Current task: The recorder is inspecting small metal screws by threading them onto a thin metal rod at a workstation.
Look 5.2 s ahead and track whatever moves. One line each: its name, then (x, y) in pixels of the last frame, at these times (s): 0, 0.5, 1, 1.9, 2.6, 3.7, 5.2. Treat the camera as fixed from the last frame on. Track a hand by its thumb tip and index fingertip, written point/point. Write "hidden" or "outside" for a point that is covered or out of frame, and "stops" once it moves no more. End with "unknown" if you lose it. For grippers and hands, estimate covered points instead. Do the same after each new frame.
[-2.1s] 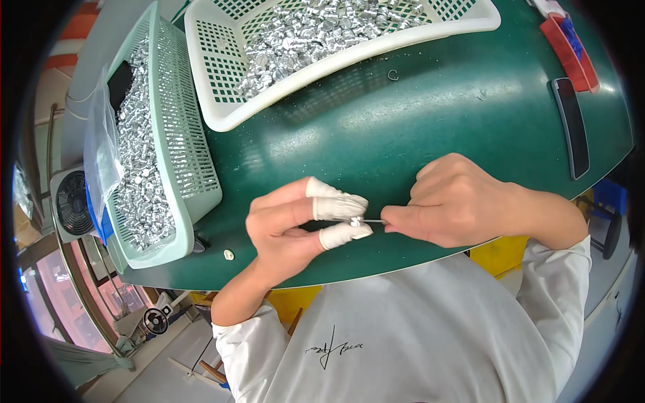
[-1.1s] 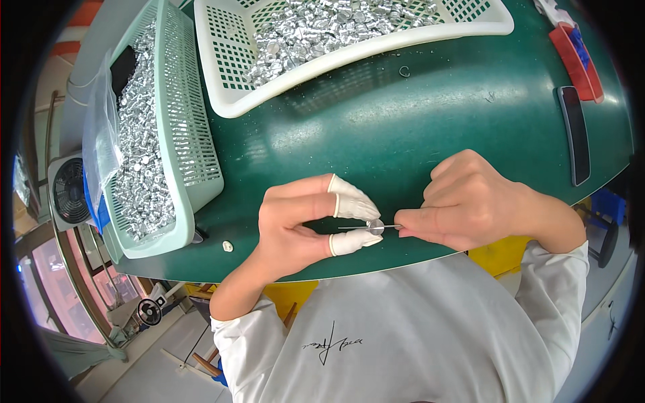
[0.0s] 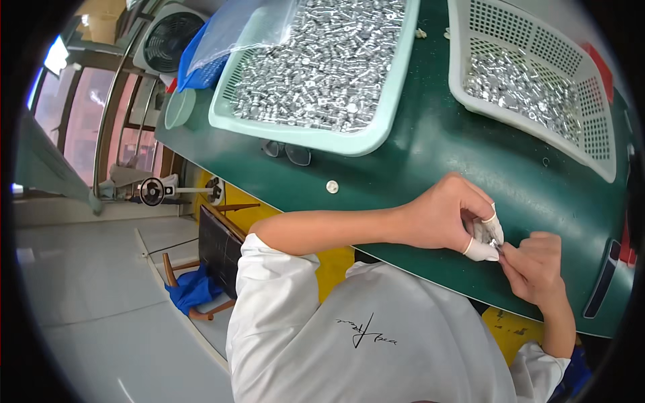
thin metal rod: (499, 249) (511, 237) (501, 239) (495, 227) (497, 222) (493, 255) (484, 253)
small silver screw: (493, 243) (498, 230) (494, 237) hidden hidden hidden hidden
small silver screw: hidden hidden hidden hidden hidden (477, 231) (463, 233)
left hand: (487, 253)/(495, 239) (492, 244)/(500, 231) (489, 247)/(501, 232) (419, 182)/(427, 165) (422, 198)/(427, 184) (465, 235)/(476, 215) (462, 251)/(467, 232)
right hand: (501, 255)/(504, 248) (509, 251)/(514, 248) (509, 249)/(511, 248) (509, 244)/(508, 241) (509, 242)/(510, 239) (502, 278)/(498, 265) (493, 271)/(497, 266)

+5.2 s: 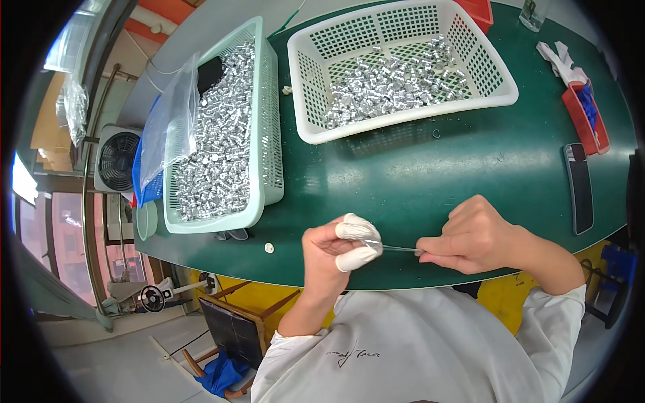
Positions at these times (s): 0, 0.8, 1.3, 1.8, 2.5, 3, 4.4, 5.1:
thin metal rod: (403, 249) (408, 242) (420, 222) (415, 212) (414, 212) (413, 211) (411, 231) (413, 227)
small silver screw: hidden hidden hidden hidden (378, 187) (376, 193) (381, 228) (380, 227)
left hand: (378, 257)/(374, 240) (329, 213)/(325, 202) (257, 128)/(257, 113) (226, 178)/(224, 168) (378, 206)/(373, 174) (371, 210)/(368, 179) (386, 242)/(385, 215) (383, 244)/(381, 216)
right hand: (423, 260)/(423, 254) (428, 248)/(426, 246) (438, 232)/(435, 234) (430, 233)/(424, 224) (437, 214)/(435, 189) (433, 224)/(426, 219) (437, 239)/(430, 232) (438, 235)/(429, 238)

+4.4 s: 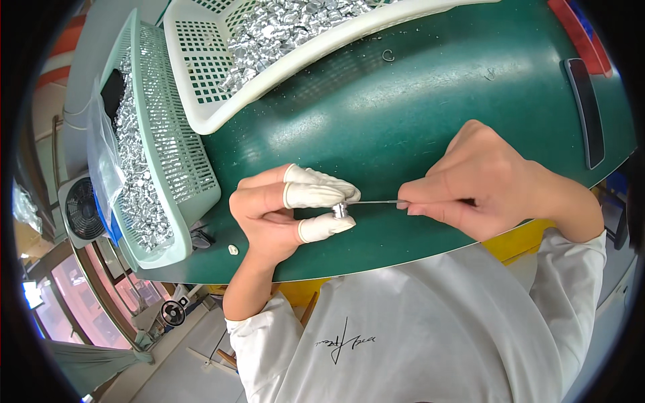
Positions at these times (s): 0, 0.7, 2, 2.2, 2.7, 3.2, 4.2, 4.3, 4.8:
thin metal rod: (383, 201) (383, 201) (381, 219) (380, 199) (384, 191) (375, 194) (375, 194) (379, 200) (382, 214)
small silver screw: (340, 210) (337, 211) (336, 226) (337, 208) (325, 182) (331, 191) (339, 201) (343, 202) (357, 218)
left hand: (353, 224)/(340, 192) (348, 231)/(334, 198) (349, 251)/(327, 207) (349, 229)/(323, 196) (352, 207)/(325, 158) (362, 229)/(324, 178) (359, 229)/(325, 155) (363, 231)/(337, 156) (378, 230)/(370, 190)
right hand: (420, 205)/(409, 200) (421, 207)/(410, 213) (423, 219)/(412, 220) (426, 195)/(415, 195) (423, 188)/(414, 183) (418, 192)/(404, 187) (413, 201)/(400, 197) (422, 202)/(411, 199) (423, 210)/(416, 209)

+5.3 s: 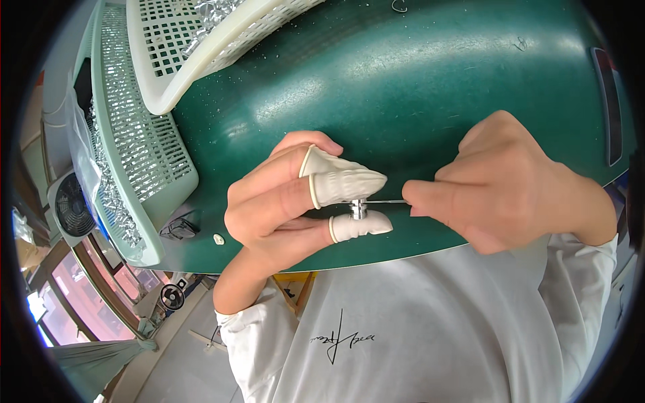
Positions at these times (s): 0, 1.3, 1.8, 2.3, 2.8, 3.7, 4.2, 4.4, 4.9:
thin metal rod: (388, 201) (395, 157) (387, 172) (383, 153) (376, 162) (385, 214) (395, 204) (391, 206) (388, 195)
small silver screw: hidden hidden hidden (286, 146) (310, 159) (353, 228) (376, 214) (373, 219) (357, 212)
left hand: (381, 216)/(372, 175) (292, 158)/(262, 135) (302, 128)/(291, 104) (284, 178)/(263, 124) (302, 200)/(287, 144) (370, 241)/(357, 196) (383, 226)/(361, 197) (384, 221)/(366, 191) (374, 213)/(353, 181)
right hand: (436, 199)/(427, 198) (449, 172)/(438, 169) (437, 182)/(430, 178) (440, 158)/(426, 156) (432, 177)/(421, 165) (438, 203)/(428, 193) (424, 222)/(418, 217) (424, 204)/(415, 200) (428, 186)/(408, 183)

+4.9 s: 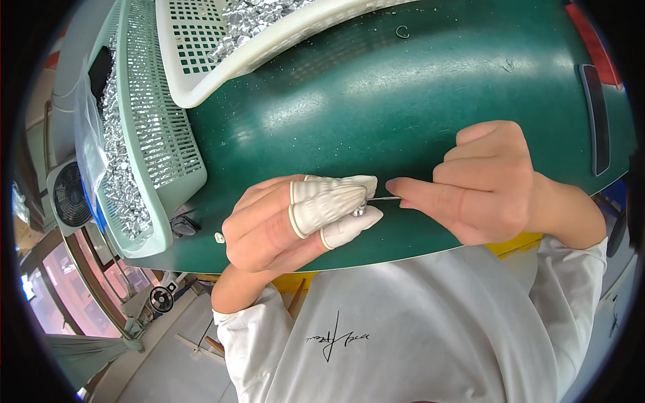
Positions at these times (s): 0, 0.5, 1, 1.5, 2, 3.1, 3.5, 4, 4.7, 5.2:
thin metal rod: (386, 198) (391, 201) (397, 204) (402, 207) (390, 201) (398, 187) (400, 193) (395, 211) (428, 251) (424, 250)
small silver screw: (359, 211) (363, 213) (367, 216) (372, 219) (360, 211) (351, 197) (357, 204) (359, 226) hidden hidden
left hand: (372, 214)/(357, 182) (389, 221)/(387, 195) (392, 235)/(374, 199) (385, 241)/(363, 187) (371, 224)/(342, 161) (361, 209)/(330, 167) (373, 222)/(347, 188) (363, 243)/(347, 218) (397, 264)/(407, 248) (404, 291)/(418, 277)
right hand: (421, 192)/(404, 187) (416, 215)/(410, 206) (421, 216)/(418, 203) (419, 213)/(418, 197) (420, 209)/(410, 194) (428, 184)/(431, 187) (424, 187)/(433, 190) (434, 289)/(437, 195) (428, 309)/(431, 211) (419, 306)/(419, 213)

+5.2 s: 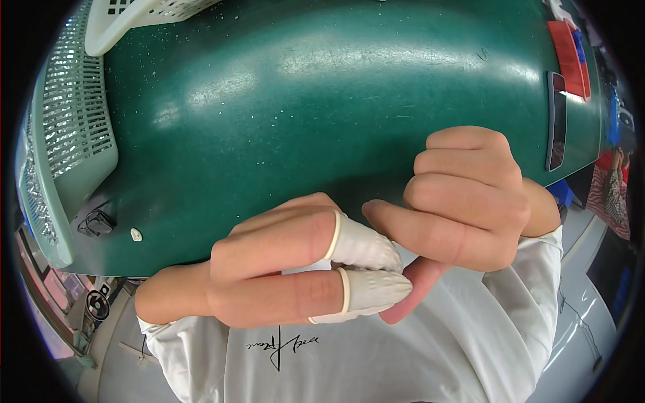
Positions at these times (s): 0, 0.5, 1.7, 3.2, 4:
thin metal rod: (390, 244) (385, 243) (385, 242) (384, 239) (402, 184)
left hand: (365, 293)/(387, 279) (346, 305)/(378, 286) (351, 299)/(380, 280) (333, 285)/(362, 266) (331, 215)/(330, 191)
right hand: (384, 308)/(385, 199) (382, 302)/(382, 201) (383, 303)/(384, 202) (376, 296)/(383, 201) (388, 275)/(435, 284)

